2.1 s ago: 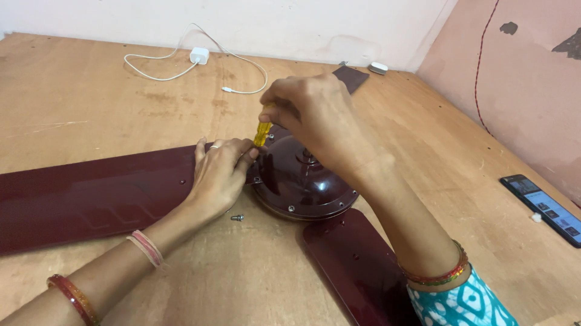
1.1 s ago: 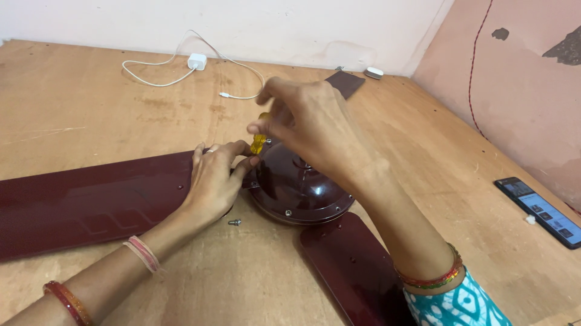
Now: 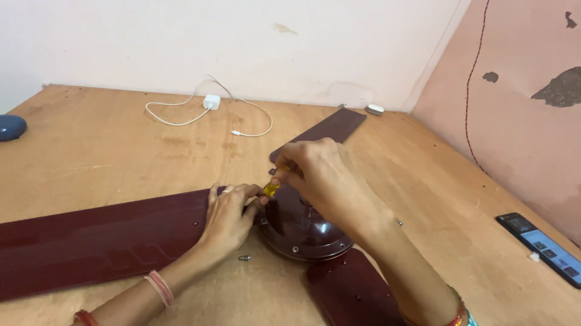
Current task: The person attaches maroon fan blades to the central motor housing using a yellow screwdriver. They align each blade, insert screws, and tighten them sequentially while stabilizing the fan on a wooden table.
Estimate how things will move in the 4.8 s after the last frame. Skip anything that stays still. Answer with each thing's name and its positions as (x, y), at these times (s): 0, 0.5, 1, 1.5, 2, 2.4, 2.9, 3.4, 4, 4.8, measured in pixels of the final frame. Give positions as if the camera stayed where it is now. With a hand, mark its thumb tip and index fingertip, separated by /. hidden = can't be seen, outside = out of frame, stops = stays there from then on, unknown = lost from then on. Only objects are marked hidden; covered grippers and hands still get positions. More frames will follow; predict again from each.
right hand: (281, 172)/(279, 161) (273, 187)/(291, 187) (283, 171)/(290, 164) (274, 169)/(283, 161) (288, 174)/(277, 165) (286, 172)/(275, 163) (283, 172)/(274, 164) (285, 172)/(273, 164) (277, 174)/(268, 167) (267, 169)/(277, 163)

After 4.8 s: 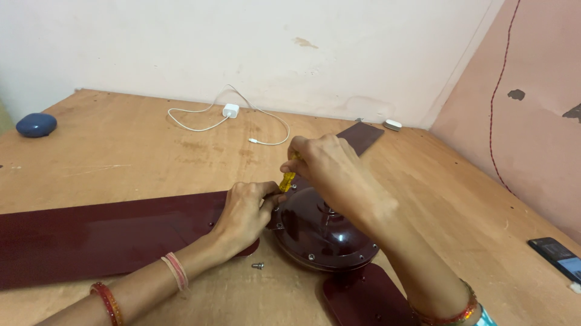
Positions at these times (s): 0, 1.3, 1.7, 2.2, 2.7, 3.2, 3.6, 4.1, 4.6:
yellow screwdriver: (286, 184) (285, 177) (286, 177) (288, 176) (288, 177) (288, 174) (289, 175) (311, 153) (319, 212)
left hand: (276, 196)/(278, 195) (282, 192)/(282, 193) (273, 193)/(285, 188) (277, 198)/(272, 200) (282, 190)/(284, 192) (279, 190)/(286, 188) (281, 189)/(286, 188) (284, 179)/(282, 191) (274, 173)/(285, 183)
right hand: (286, 164)/(297, 159) (279, 152)/(292, 148) (278, 150)/(295, 150) (291, 157)/(281, 146) (281, 155)/(290, 143) (280, 150)/(295, 145) (279, 150)/(299, 143) (322, 122)/(321, 113) (271, 255)/(270, 246)

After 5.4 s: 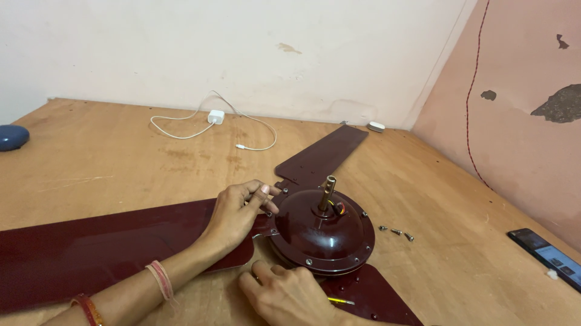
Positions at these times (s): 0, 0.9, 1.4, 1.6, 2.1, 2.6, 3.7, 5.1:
yellow screwdriver: (325, 298) (322, 219) (323, 220) (324, 220) (324, 222) (325, 223) (326, 221) (311, 218)
maroon fan blade: (94, 254) (97, 245) (100, 241) (102, 233) (104, 231) (104, 239) (110, 255) (109, 256)
left hand: (267, 185)/(276, 193) (267, 254)/(266, 194) (254, 253)/(267, 205) (251, 251)/(271, 202) (263, 238)/(274, 206) (266, 239)/(271, 210) (270, 240)/(270, 210) (273, 243)/(275, 210)
right hand: (259, 293)/(255, 281) (289, 206)/(285, 198) (290, 208)/(287, 200) (289, 208)/(287, 202) (288, 209)/(287, 203) (288, 209)/(288, 204) (285, 211)/(288, 205) (284, 219)/(282, 211)

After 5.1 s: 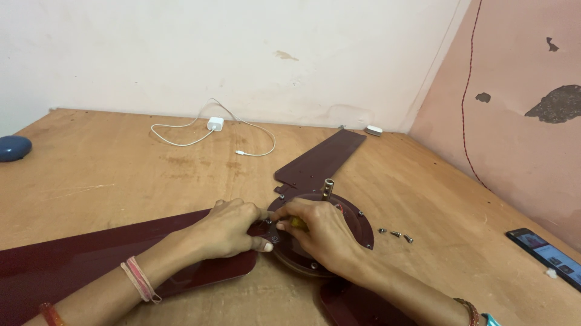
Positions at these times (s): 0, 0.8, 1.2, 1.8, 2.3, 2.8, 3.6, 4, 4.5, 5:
yellow screwdriver: (307, 224) (317, 187) (289, 189) (278, 190) (280, 189) (277, 188) (273, 187) (273, 188) (269, 188) (268, 186)
left hand: (269, 250)/(271, 217) (266, 215)/(281, 200) (303, 296)/(297, 280) (303, 292)/(293, 285) (290, 286)/(277, 282) (287, 286)/(275, 281) stops
right hand: (280, 226)/(277, 218) (292, 184)/(289, 182) (280, 136)/(283, 165) (267, 148)/(280, 173) (269, 148)/(281, 169) (278, 178)/(260, 166) (263, 176)/(269, 173) (266, 181)/(262, 175) (272, 185)/(264, 172) (267, 182)/(264, 169)

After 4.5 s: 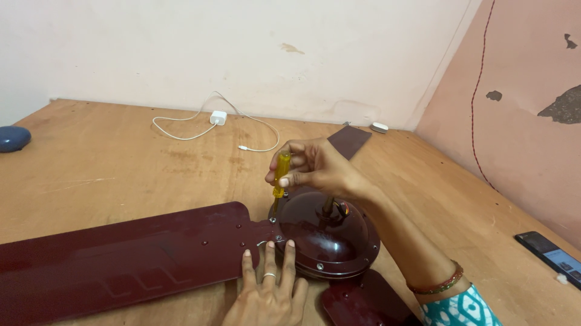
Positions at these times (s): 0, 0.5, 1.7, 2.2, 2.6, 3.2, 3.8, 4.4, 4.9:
yellow screwdriver: (280, 186) (278, 183) (279, 181) (287, 169) (295, 168) (295, 173) stops
left hand: (295, 288)/(282, 280) (298, 289)/(284, 278) (292, 282)/(277, 282) (293, 285)/(279, 279) (289, 231)/(292, 223) (285, 223)/(287, 215) (279, 255)/(296, 244) (289, 241)/(310, 224) (292, 247)/(318, 231)
right hand: (283, 182)/(275, 169) (277, 180)/(274, 166) (271, 176)/(280, 162) (285, 160)/(287, 149) (295, 156)/(300, 140) (294, 160)/(297, 144) (293, 163)/(297, 147) stops

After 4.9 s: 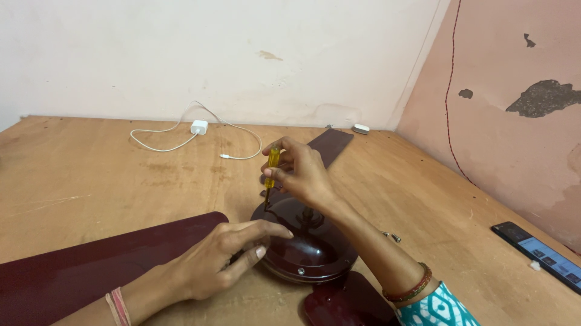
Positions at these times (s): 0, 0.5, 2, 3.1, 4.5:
yellow screwdriver: (271, 179) (271, 181) (269, 180) (268, 180) (261, 198)
left hand: (264, 249)/(289, 232) (256, 218)/(266, 210) (259, 240)/(260, 234) (264, 230)/(255, 236) (261, 226)/(255, 225)
right hand: (265, 170)/(267, 153) (265, 170)/(268, 155) (264, 171)/(266, 155) (264, 171)/(265, 155) (258, 191)/(253, 170)

